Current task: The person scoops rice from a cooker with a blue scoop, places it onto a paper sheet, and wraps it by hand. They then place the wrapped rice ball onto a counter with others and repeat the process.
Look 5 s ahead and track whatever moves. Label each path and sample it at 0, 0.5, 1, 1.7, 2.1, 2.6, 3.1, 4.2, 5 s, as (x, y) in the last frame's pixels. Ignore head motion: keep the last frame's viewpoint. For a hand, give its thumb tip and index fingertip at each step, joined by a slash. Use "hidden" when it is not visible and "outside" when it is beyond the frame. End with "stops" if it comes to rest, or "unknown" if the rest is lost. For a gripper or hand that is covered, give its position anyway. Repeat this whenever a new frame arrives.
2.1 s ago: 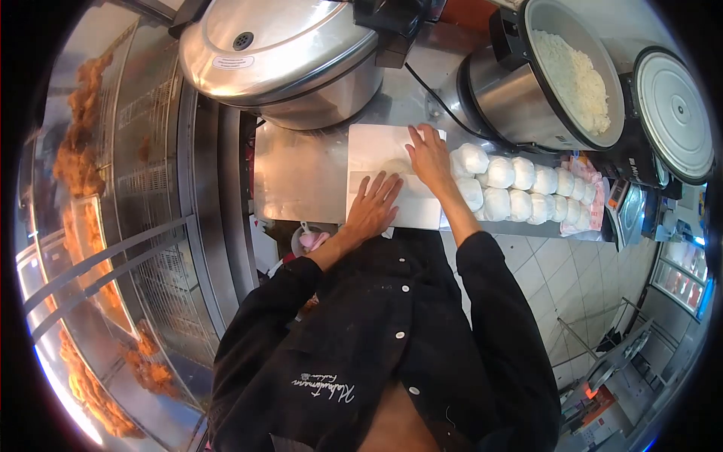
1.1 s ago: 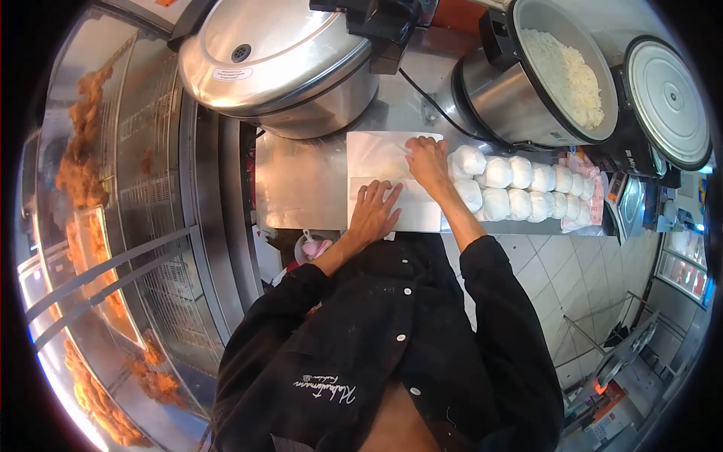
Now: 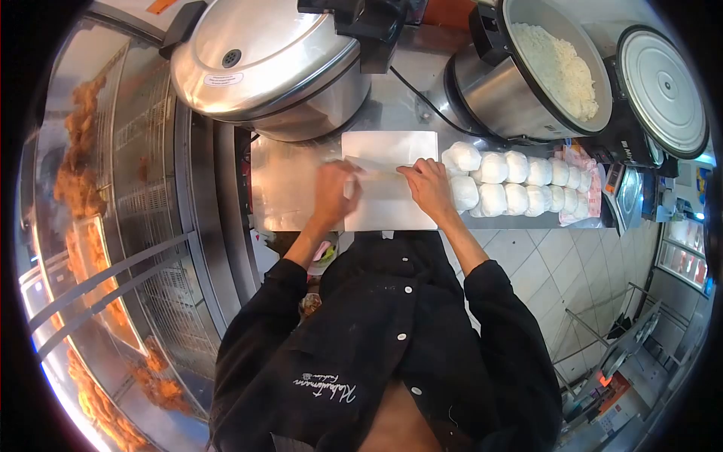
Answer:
paper-wrapped rice ball: (385, 177) (391, 179) (391, 182) (391, 181) (391, 183) (391, 183) (387, 181) (429, 175) (575, 189)
left hand: (357, 179)/(362, 165) (377, 178)/(386, 167) (370, 194)/(378, 184) (370, 180)/(364, 163) (370, 181)/(371, 170) (368, 185)/(371, 181) (374, 209)/(373, 184) (420, 202)/(419, 152) (505, 191)/(510, 174)
right hand: (409, 175)/(401, 168) (411, 188)/(406, 181) (409, 196)/(408, 187) (417, 181)/(417, 167) (414, 179)/(416, 179) (412, 192)/(412, 181) (406, 187)/(405, 176) (423, 198)/(465, 157) (572, 178)/(571, 177)

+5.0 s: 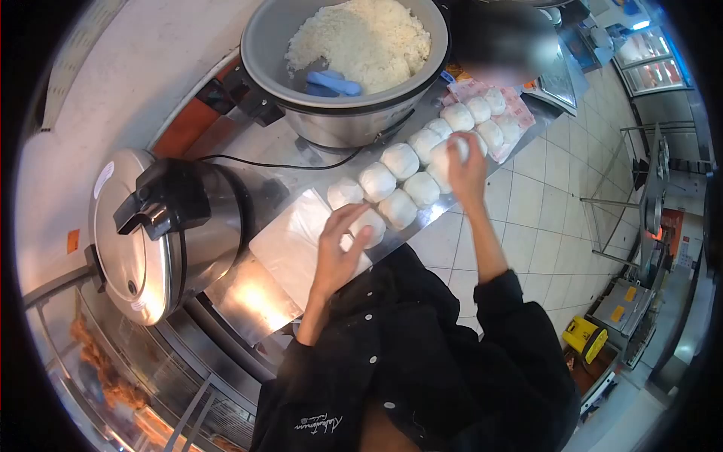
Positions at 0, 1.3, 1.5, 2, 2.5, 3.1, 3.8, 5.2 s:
blue plastic scoop: (328, 84) (328, 84) (319, 79) outside (294, 37) (290, 59) (281, 71) (303, 67)
paper-wrapped rice ball: (461, 149) (443, 174) stops
left hand: (371, 228)/(368, 205) (278, 253)/(277, 245) (276, 245)/(276, 236) (280, 175)/(264, 152) (269, 118)/(240, 109) (263, 122)/(238, 109) stops
right hand: (451, 139)/(453, 135) (337, 30)/(351, 27) (324, 85)/(335, 69) (356, 1)/outside (307, 41)/(309, 42) (316, 56)/(319, 56) (303, 68)/(313, 72) (333, 56)/(333, 64)

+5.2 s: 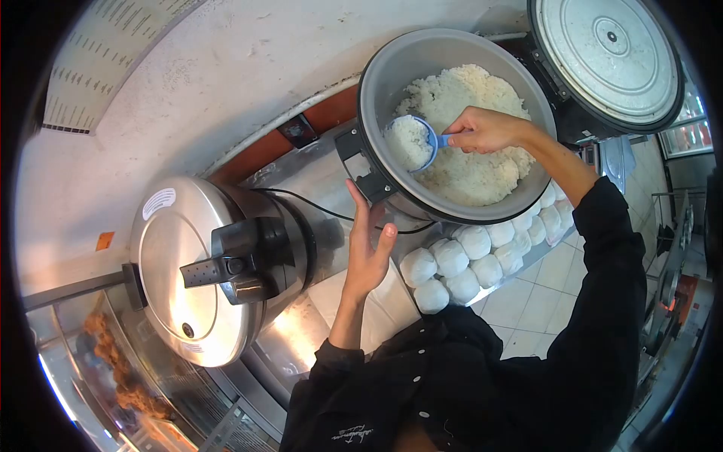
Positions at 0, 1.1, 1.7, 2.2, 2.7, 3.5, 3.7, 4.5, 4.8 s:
blue plastic scoop: (416, 142) (436, 153) (379, 303) (362, 316) (367, 315) (408, 248) hidden hidden hidden
scooped rice portion: (408, 142) (431, 163) (362, 326) hidden hidden (352, 335) stops
left hand: (394, 221)/(346, 179) (362, 267)/(343, 233) (352, 333)/(332, 308) (359, 331)/(335, 299) (359, 334)/(338, 296) (370, 346)/(368, 342) (365, 341)/(362, 339) (354, 322)/(352, 319) (359, 327)/(357, 318)
right hand: (453, 143)/(446, 147) (472, 149)/(475, 155) (412, 312)/(405, 296) (399, 320)/(377, 314) (406, 323)/(383, 315) (433, 287)/(432, 276) (378, 344)/(374, 333) (366, 323)/(372, 317) (368, 308)/(373, 304)

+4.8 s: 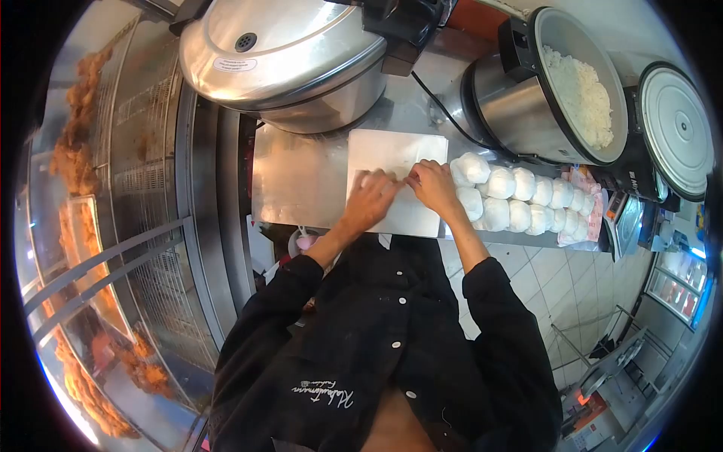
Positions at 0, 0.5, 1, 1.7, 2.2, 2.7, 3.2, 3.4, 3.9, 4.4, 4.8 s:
left hand: (389, 189)/(397, 177) (397, 216)/(403, 184) (401, 211)/(402, 182) (402, 182)/(393, 172) (393, 163)/(387, 172) (381, 184)/(400, 160) (345, 172)/(350, 163) (360, 175)/(371, 164) (376, 201)/(381, 189) (372, 180)/(370, 163) (374, 184)/(377, 176)
right hand: (408, 177)/(414, 177) (413, 150)/(413, 134) (411, 164)/(413, 157) (418, 169)/(424, 168) (408, 174)/(411, 164) (413, 189)/(409, 184) (417, 194)/(410, 188) (414, 195)/(409, 189) (415, 206)/(417, 196) (420, 185)/(424, 176) (417, 189)/(422, 184)

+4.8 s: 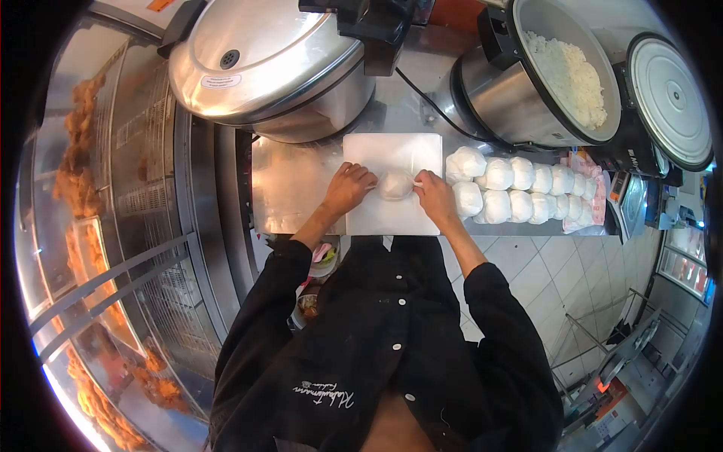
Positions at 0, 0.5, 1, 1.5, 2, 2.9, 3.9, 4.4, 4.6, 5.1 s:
blue plastic scoop: hidden hidden hidden (522, 50) (522, 50) (522, 50) (531, 40) (539, 39) (551, 45) (521, 40)
white wrapping paper sheet: (394, 185) (393, 183) (385, 174) (384, 160) (512, 205) (556, 207) stops
scooped rice portion: (394, 185) (394, 183) (387, 175) (389, 161) (524, 206) (558, 206) stops
left hand: (371, 186)/(373, 179) (375, 208)/(374, 187) (376, 210)/(374, 188) (372, 190)/(365, 173) (494, 214)/(497, 198) (427, 167)/(423, 161) (434, 129)/(436, 126) (454, 99)/(457, 99) (478, 95)/(477, 81) (514, 119)/(495, 78)
right hand: (414, 188)/(419, 183) (412, 190)/(412, 180) (382, 162)/(402, 169) (377, 160)/(401, 150) (523, 203)/(525, 190) (556, 208)/(562, 203) (523, 63)/(526, 60) (553, 59)/(547, 51) (563, 57)/(562, 42) (544, 54)/(544, 52)

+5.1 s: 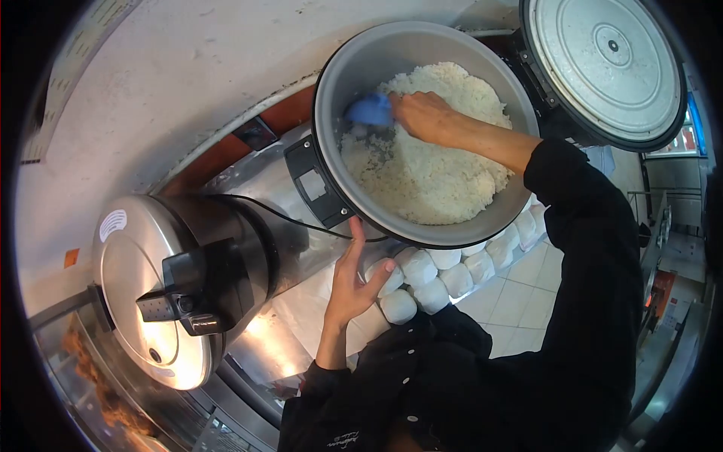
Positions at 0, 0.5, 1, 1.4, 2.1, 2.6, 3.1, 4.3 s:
blue plastic scoop: (372, 111) (378, 185) (377, 161) (368, 166) (396, 181) (395, 130) (372, 176) (415, 193)
left hand: (391, 261)/(354, 214) (397, 261)/(363, 213) (400, 261)/(361, 212) (396, 262)/(361, 213) (397, 261)/(364, 213) (395, 264)/(354, 213) (399, 262)/(370, 214) (298, 331)/(292, 318)
right hand: (409, 108)/(409, 101) (414, 192)/(430, 196) (413, 151)/(425, 162) (402, 162)/(404, 160) (456, 173)/(455, 173) (429, 116)/(436, 116) (405, 174)/(407, 168) (472, 223)/(450, 202)

